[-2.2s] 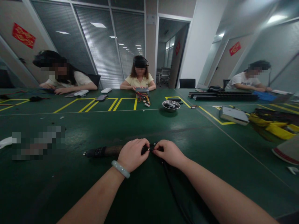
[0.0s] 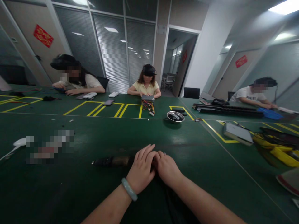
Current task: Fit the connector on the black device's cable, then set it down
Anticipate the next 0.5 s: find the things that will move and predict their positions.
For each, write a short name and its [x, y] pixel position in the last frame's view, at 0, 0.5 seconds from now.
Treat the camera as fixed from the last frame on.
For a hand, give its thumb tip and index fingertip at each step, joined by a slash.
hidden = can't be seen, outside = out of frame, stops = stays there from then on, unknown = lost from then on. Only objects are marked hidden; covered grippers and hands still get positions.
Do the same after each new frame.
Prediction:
black electric screwdriver with cable: [123, 161] [186, 149]
left hand: [152, 166]/[158, 155] [160, 183]/[169, 173]
right hand: [156, 161]/[155, 159] [209, 162]/[212, 165]

